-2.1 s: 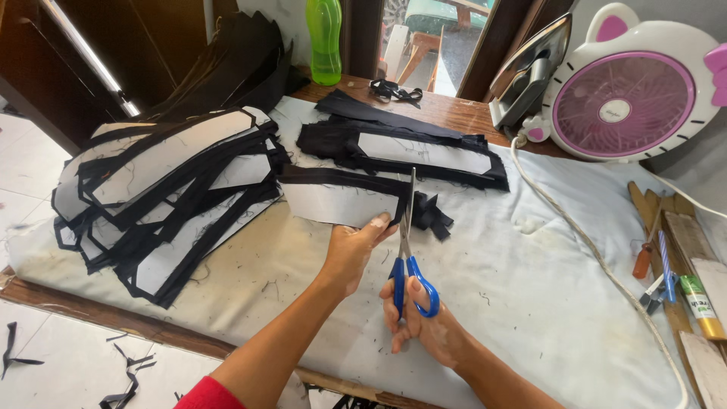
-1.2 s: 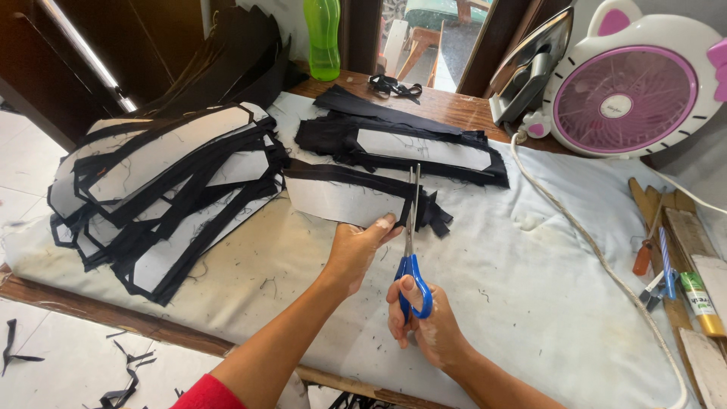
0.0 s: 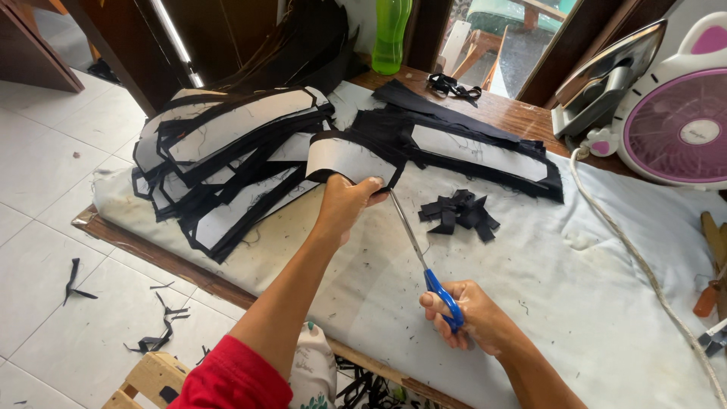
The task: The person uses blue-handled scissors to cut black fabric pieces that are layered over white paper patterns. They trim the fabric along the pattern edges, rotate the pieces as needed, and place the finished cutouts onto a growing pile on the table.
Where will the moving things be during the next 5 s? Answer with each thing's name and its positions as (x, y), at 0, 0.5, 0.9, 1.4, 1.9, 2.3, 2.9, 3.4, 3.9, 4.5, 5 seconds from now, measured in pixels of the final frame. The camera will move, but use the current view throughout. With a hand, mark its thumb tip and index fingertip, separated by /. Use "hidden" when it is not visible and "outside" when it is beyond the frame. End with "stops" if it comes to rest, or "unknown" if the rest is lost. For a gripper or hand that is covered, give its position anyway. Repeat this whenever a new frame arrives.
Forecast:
blue-handled scissors: (425, 267) (425, 266) (438, 253) (493, 230) (493, 231) (503, 239) (505, 238) (510, 237) (507, 237) (516, 236) (443, 249)
black fabric piece with white pattern: (352, 157) (353, 157) (349, 157) (427, 214) (421, 207) (417, 208) (367, 248) (362, 242) (363, 238) (406, 229) (381, 168)
left hand: (382, 180)/(361, 202) (383, 180)/(350, 200) (379, 174)/(369, 197) (371, 238)/(363, 237) (399, 221)/(392, 199) (414, 229)/(409, 197) (397, 236)/(392, 222) (425, 276)/(431, 248) (425, 272)/(438, 253) (476, 285)/(447, 314) (392, 184)/(388, 176)
right hand: (421, 292)/(431, 314) (420, 297)/(430, 316) (431, 283)/(434, 308) (476, 237)/(463, 260) (472, 237)/(459, 260) (481, 242)/(468, 262) (484, 241)/(469, 260) (491, 238)/(471, 257) (486, 239)/(468, 258) (481, 246)/(482, 260) (432, 275)/(427, 291)

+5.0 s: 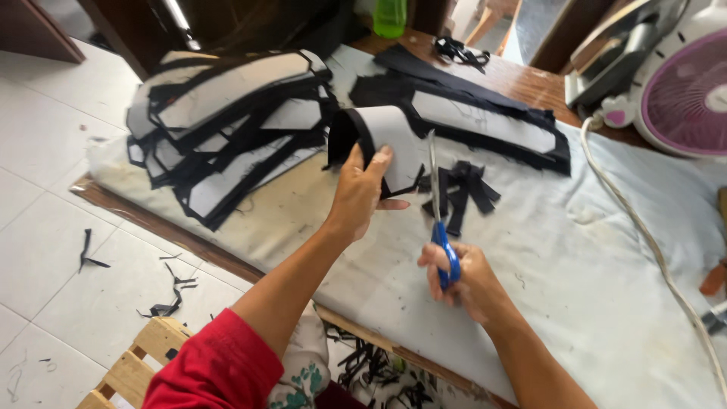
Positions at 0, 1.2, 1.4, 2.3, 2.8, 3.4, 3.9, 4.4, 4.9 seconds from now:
blue-handled scissors: (438, 219) (414, 242) (413, 242) (434, 226) (452, 219) (483, 209) stops
black fabric piece with white pattern: (377, 134) (344, 120) (344, 120) (298, 4) (249, 115) stops
left hand: (386, 149)/(383, 142) (365, 150)/(366, 144) (365, 151)/(366, 144) (278, 22)/outside (208, 81)/(214, 70) (440, 131)/(442, 91) (450, 130)/(447, 100) (450, 141)/(456, 109) (454, 141)/(454, 125)
right hand: (425, 244)/(421, 261) (411, 271)/(416, 289) (409, 270)/(417, 291) (424, 252)/(429, 280) (435, 241)/(432, 265) (459, 219)/(447, 243) stops

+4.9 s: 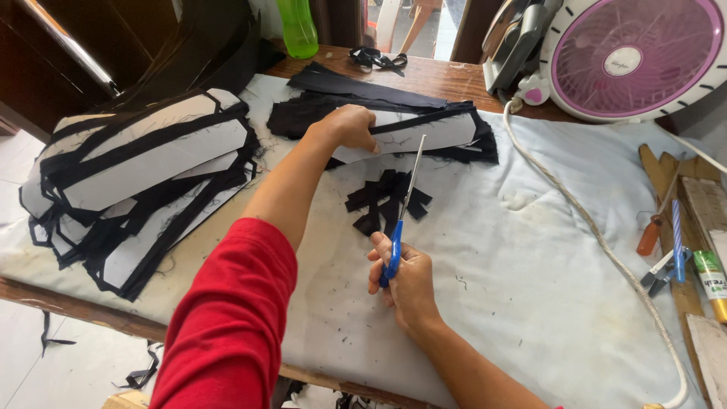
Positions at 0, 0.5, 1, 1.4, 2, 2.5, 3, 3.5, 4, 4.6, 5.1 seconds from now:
blue-handled scissors: (401, 217) (399, 219) (365, 231) (375, 226) (355, 237) (365, 230) (361, 232) stops
black fabric piece with white pattern: (402, 133) (392, 159) (265, 147) (314, 155) (243, 183) (254, 183) (253, 184) (254, 187) (262, 190) stops
left hand: (373, 149)/(372, 132) (369, 173)/(372, 165) (274, 140)/(278, 136) (353, 150)/(364, 155) (304, 170)/(318, 174) (324, 171)/(338, 176) (319, 172)/(329, 169) (323, 175)/(335, 176) (335, 184)/(347, 187) stops
right hand: (375, 232)/(372, 259) (375, 234)/(373, 260) (348, 263)/(345, 280) (371, 243)/(353, 269) (357, 265)/(346, 291) (362, 253)/(357, 284) (358, 257)/(359, 288) (349, 259)/(358, 290) (352, 255)/(355, 286) (349, 257)/(357, 286) (345, 259)/(356, 289)

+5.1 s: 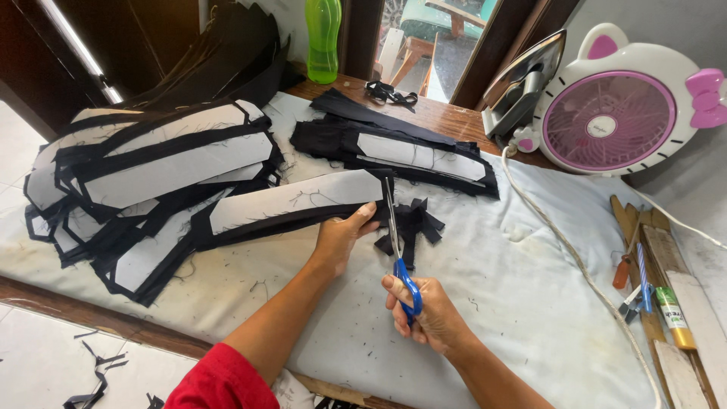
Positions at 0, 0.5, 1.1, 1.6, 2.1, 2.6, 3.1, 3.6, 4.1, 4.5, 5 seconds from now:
blue-handled scissors: (398, 254) (400, 254) (388, 263) (389, 261) (398, 258) (397, 258) (397, 261) (396, 261) (390, 270) stops
black fabric piece with white pattern: (296, 203) (300, 205) (292, 183) (297, 182) (307, 188) (310, 189) (307, 184) (304, 182) (297, 167) stops
left hand: (372, 208)/(376, 206) (376, 210)/(379, 212) (349, 194)/(350, 187) (349, 191)/(354, 195) (367, 206)/(351, 223) (370, 208)/(355, 224) (366, 207)/(363, 213) (360, 206)/(366, 208) (342, 189)/(344, 194) (346, 191)/(348, 198) (348, 194)/(351, 197)
right hand: (383, 277)/(390, 307) (386, 276)/(391, 307) (384, 286)/(383, 316) (385, 285)/(384, 315) (390, 277)/(389, 308) (389, 278)/(388, 308) (385, 282)/(389, 313) (384, 286)/(392, 314) (383, 295)/(397, 324) stops

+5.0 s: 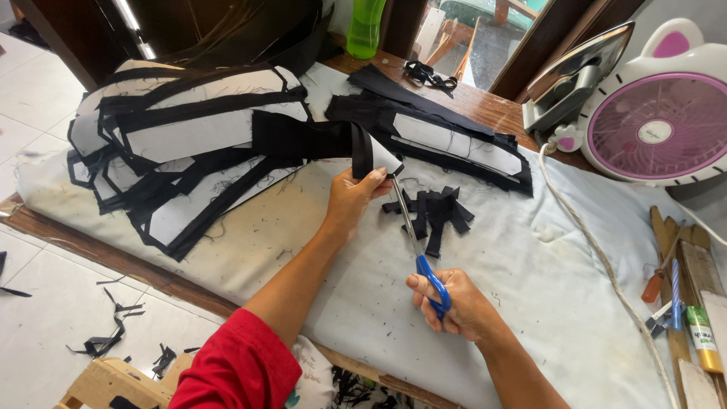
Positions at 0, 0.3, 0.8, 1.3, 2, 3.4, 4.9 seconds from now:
blue-handled scissors: (418, 252) (418, 252) (447, 233) (445, 234) (426, 241) stops
black fabric piece with white pattern: (335, 139) (336, 138) (350, 154) (321, 149) (356, 184) (361, 190) (368, 193)
left hand: (384, 171)/(385, 175) (383, 169)/(384, 174) (317, 158)/(344, 136) (355, 154)/(325, 181) (344, 155)/(358, 156) (394, 184)/(403, 184) (405, 189)/(428, 202)
right hand: (407, 275)/(420, 304) (407, 279)/(418, 303) (429, 249)/(427, 277) (425, 254)/(422, 281) (408, 260)/(413, 287) (418, 262)/(394, 293) (415, 259)/(394, 289)

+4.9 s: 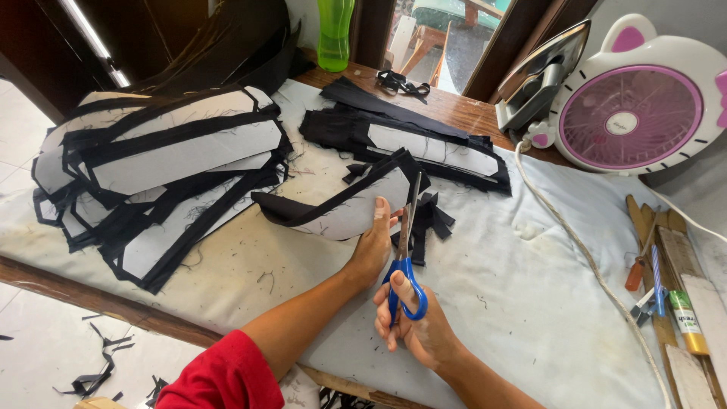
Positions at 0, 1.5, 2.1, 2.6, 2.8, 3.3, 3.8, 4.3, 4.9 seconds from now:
black fabric piece with white pattern: (343, 207) (308, 184) (321, 183) (330, 194) stops
left hand: (378, 201)/(405, 211) (346, 187)/(331, 208) (363, 192)/(364, 192) (381, 203)/(378, 208) (379, 203)/(369, 212) (382, 210)/(362, 223) (387, 206)/(379, 217) (387, 212)/(377, 224) (386, 212)/(393, 219)
right hand: (394, 271)/(376, 302) (397, 279)/(386, 315) (391, 283)/(384, 320) (401, 271)/(388, 306) (397, 273)/(389, 308) (403, 269)/(392, 304) (398, 271)/(390, 306) (400, 272)/(393, 306) (414, 268)/(386, 296)

